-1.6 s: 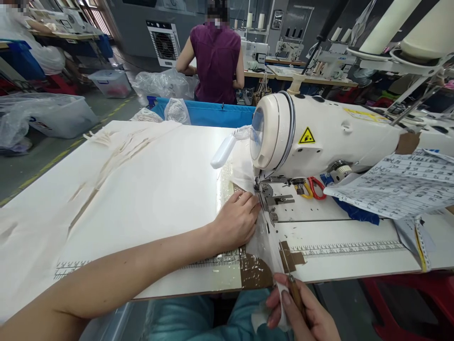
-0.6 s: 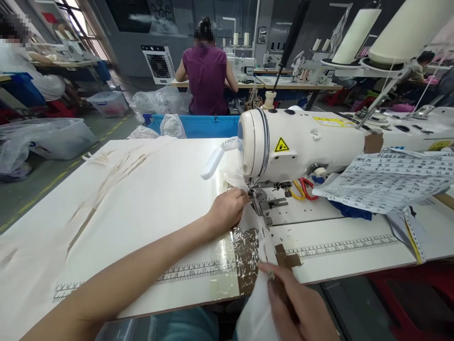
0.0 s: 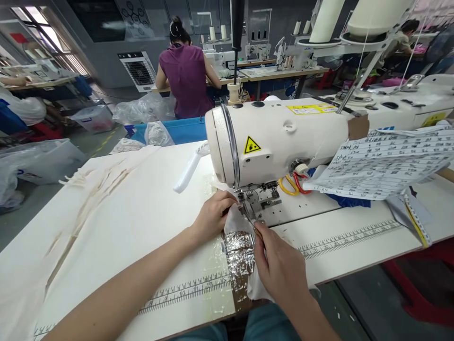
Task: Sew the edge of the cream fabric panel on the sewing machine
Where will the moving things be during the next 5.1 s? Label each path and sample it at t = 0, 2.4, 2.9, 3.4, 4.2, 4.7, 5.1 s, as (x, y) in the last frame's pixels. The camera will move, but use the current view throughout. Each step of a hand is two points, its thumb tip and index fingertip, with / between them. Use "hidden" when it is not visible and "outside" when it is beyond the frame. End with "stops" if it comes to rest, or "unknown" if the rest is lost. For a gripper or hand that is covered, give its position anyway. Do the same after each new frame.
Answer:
cream fabric panel: (241, 227) (262, 253) (261, 268) (258, 281) (250, 269) (248, 261) (241, 255)
wooden-handled awl: (258, 234) hidden hidden (286, 280) (267, 246) (263, 238) (252, 243)
left hand: (237, 206)/(239, 209) (233, 223)/(244, 210) (231, 223)/(244, 210) (230, 214)/(245, 211) (230, 211)/(240, 205) (233, 217)/(241, 209) (236, 216)/(240, 207)

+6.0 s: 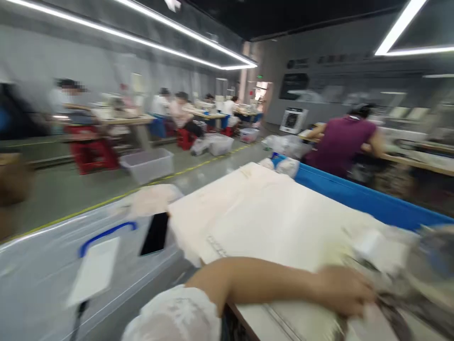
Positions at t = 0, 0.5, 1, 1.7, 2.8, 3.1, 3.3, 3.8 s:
cream fabric panel: (376, 265) outside (371, 340) outside outside outside outside outside
left hand: (365, 313)/(370, 313) (373, 303)/(373, 312) (382, 307)/(377, 312) (383, 308)/(377, 312) (373, 300)/(372, 307) (373, 302)/(377, 313) (371, 302)/(375, 311) (370, 300)/(374, 308)

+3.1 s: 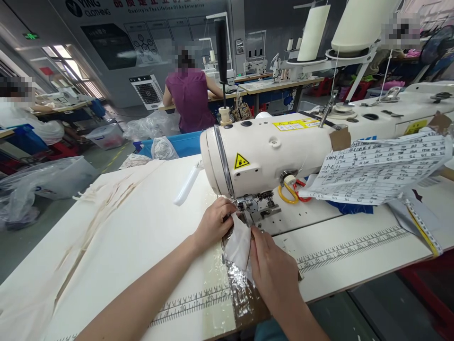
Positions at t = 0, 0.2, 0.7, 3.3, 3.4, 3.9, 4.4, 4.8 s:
cream fabric panel: (238, 242) (238, 241) (237, 240) (252, 267) (252, 268) (253, 265) (251, 260) (245, 249)
wooden-handled awl: (251, 229) (251, 229) (250, 229) (277, 285) (276, 285) (269, 271) (260, 266) (253, 254)
left hand: (233, 212)/(237, 216) (232, 213)/(236, 216) (232, 212)/(236, 214) (237, 232)/(246, 219) (239, 234)/(246, 217) (244, 239)/(247, 218) (248, 247)/(250, 225) (243, 239)/(246, 221)
right hand: (257, 240)/(251, 228) (257, 241)/(251, 229) (256, 242)/(250, 229) (278, 299)/(270, 276) (278, 298)/(269, 273) (273, 287)/(266, 265) (267, 277)/(258, 261) (262, 263)/(251, 251)

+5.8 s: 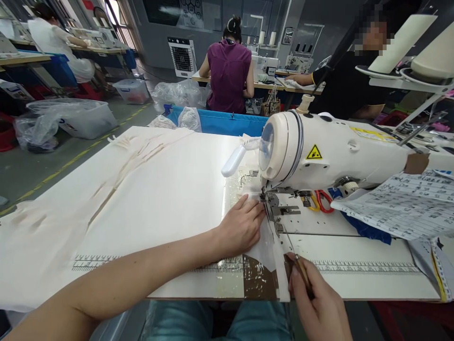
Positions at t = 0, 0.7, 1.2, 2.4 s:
cream fabric panel: (264, 237) (253, 196) (252, 195) (249, 182)
wooden-handled awl: (299, 264) (307, 263) (309, 263) (267, 240)
right hand: (293, 269)/(285, 257) (297, 267)/(291, 257) (298, 266)/(292, 255) (264, 236)/(259, 225)

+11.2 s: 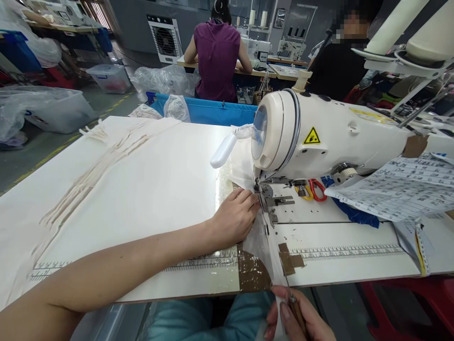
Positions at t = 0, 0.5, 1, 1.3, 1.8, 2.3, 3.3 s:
cream fabric panel: (264, 242) (270, 246) (260, 248) (259, 226) (253, 216) stops
wooden-handled awl: hidden hidden hidden (281, 233) (268, 220) stops
left hand: (253, 214)/(258, 206) (252, 206)/(257, 202) (255, 191)/(253, 196) stops

